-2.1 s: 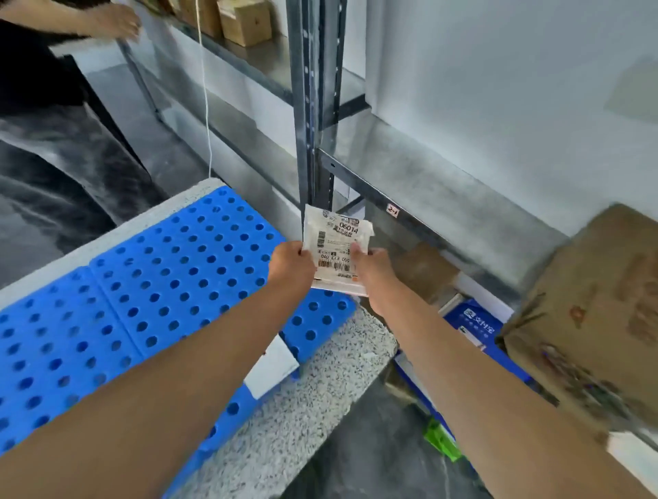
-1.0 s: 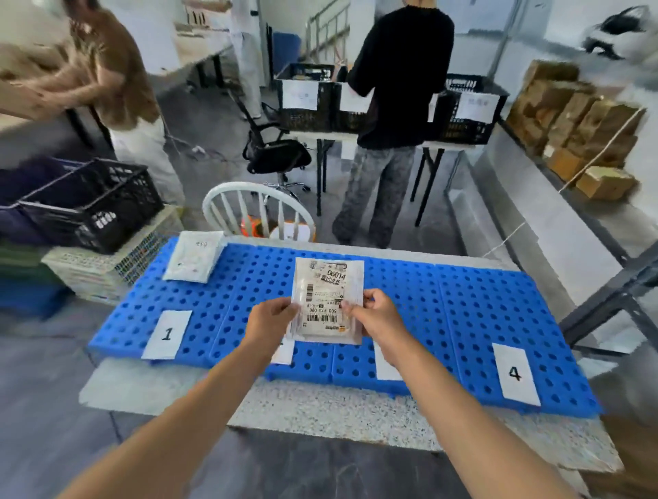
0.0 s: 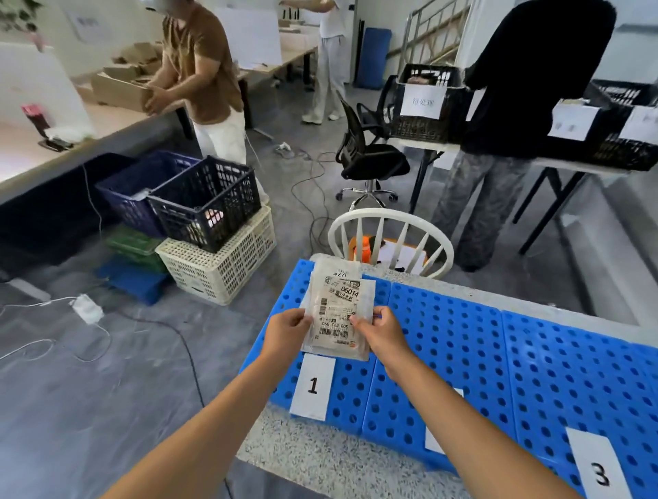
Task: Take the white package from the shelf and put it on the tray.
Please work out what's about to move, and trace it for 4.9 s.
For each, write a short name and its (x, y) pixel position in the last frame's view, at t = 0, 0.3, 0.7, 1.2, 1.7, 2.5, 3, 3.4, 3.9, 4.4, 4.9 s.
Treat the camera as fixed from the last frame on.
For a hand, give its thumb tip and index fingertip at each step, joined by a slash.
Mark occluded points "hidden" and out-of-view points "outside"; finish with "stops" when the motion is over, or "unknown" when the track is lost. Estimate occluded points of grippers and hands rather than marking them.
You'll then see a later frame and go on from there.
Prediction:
small white mailer with barcode label: (340, 314) (341, 295) (338, 284) (333, 283) (334, 285) (334, 285) (334, 285) hidden hidden hidden hidden
left hand: (307, 318)/(311, 329) (314, 292)/(323, 295) (312, 281)/(316, 279) (310, 281)/(312, 280) (298, 266)/(307, 267) (433, 288)/(444, 253) outside unknown
right hand: (351, 315)/(361, 313) (353, 297)/(360, 295) (350, 285)/(361, 283) (345, 280)/(351, 283) (353, 287)/(360, 276) (487, 339)/(516, 311) outside unknown

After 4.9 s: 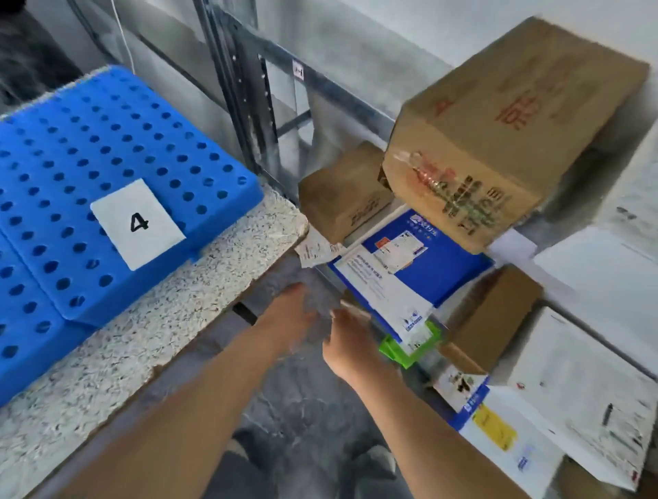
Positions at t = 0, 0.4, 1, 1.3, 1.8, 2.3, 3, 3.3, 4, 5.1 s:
bunch of white mailers with barcode labels: (317, 248) (317, 248) (317, 248) (317, 249) (318, 248) (322, 248) (309, 248) (323, 249) (322, 259) (302, 280)
left hand: (304, 311)/(304, 312) (313, 290)/(308, 278) (297, 272)/(292, 261) (298, 270)/(294, 260) (292, 270)/(288, 259) (297, 276)/(292, 278) (301, 264)/(301, 263) (315, 271)/(312, 274) (309, 262)/(306, 264) (295, 290)/(294, 287)
right hand: (325, 336)/(333, 306) (318, 297)/(326, 285) (311, 265)/(317, 261) (318, 272)/(324, 266) (315, 277)/(310, 269) (316, 283)/(311, 263) (319, 270)/(312, 280) (313, 266)/(314, 268) (312, 278)/(321, 269) (305, 289)/(310, 281)

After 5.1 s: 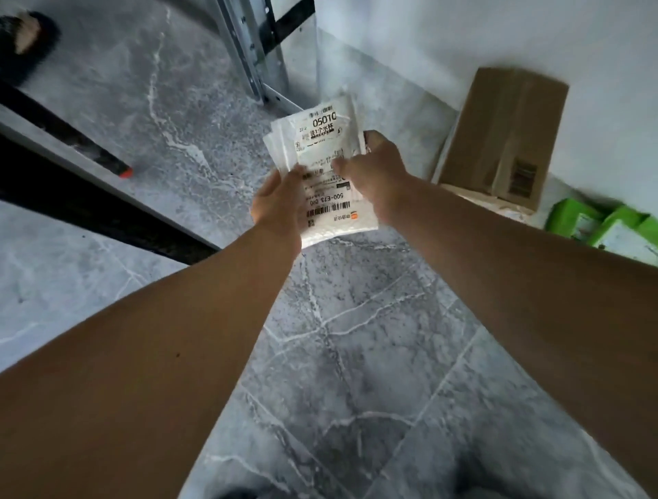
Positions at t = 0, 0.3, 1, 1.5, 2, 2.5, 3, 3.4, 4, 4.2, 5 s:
bunch of white mailers with barcode labels: (325, 172) (340, 216) hidden hidden hidden hidden hidden hidden hidden hidden hidden
left hand: (311, 175)/(307, 172) (315, 208)/(318, 212) unknown
right hand: (337, 165)/(348, 147) (357, 208)/(369, 193) unknown

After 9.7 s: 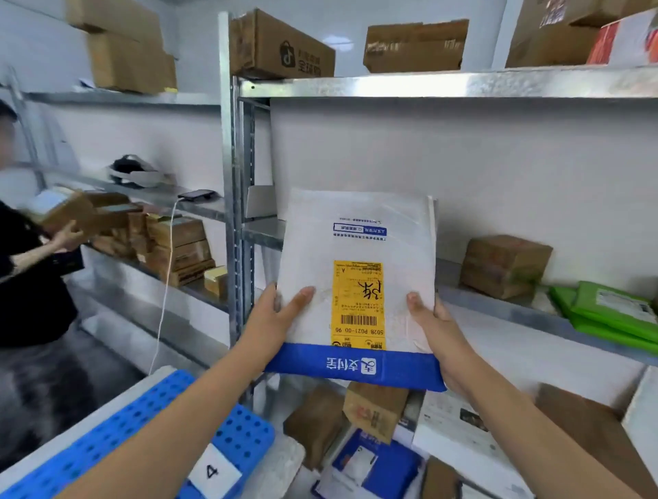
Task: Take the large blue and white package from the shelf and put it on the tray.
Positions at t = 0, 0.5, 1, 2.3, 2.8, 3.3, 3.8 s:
large blue and white mailer with marked yellow label: (358, 289) (145, 482) outside outside outside outside hidden
left hand: (314, 287)/(298, 300) outside outside outside outside outside (193, 496)/(185, 427)
right hand: (410, 292)/(404, 288) (199, 462)/(209, 451) outside outside outside outside outside/(329, 444)

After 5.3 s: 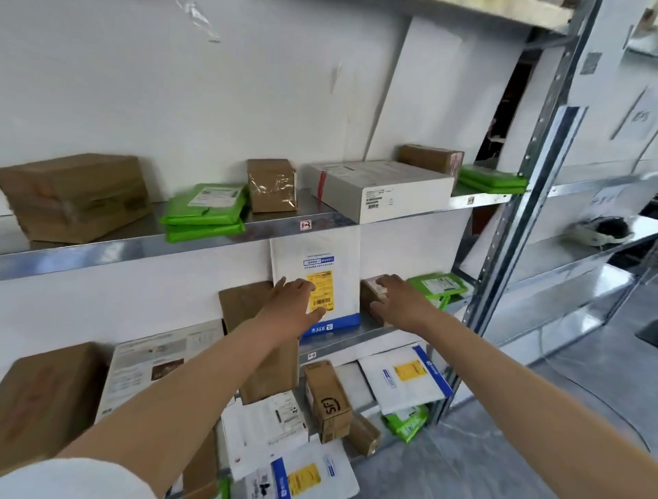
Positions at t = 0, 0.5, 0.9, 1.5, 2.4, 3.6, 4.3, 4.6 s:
large blue and white mailer with yellow label: (320, 282) (320, 282) (320, 282) (322, 286) (347, 293) outside hidden hidden
left hand: (326, 306)/(315, 283) (314, 296)/(300, 280) (294, 272)/(278, 260) (288, 278)/(272, 271) (313, 281)/(301, 277) unknown
right hand: (373, 302)/(377, 284) (359, 293)/(363, 279) (353, 272)/(359, 260) (350, 279)/(352, 282) (373, 279)/(372, 282) outside outside unknown

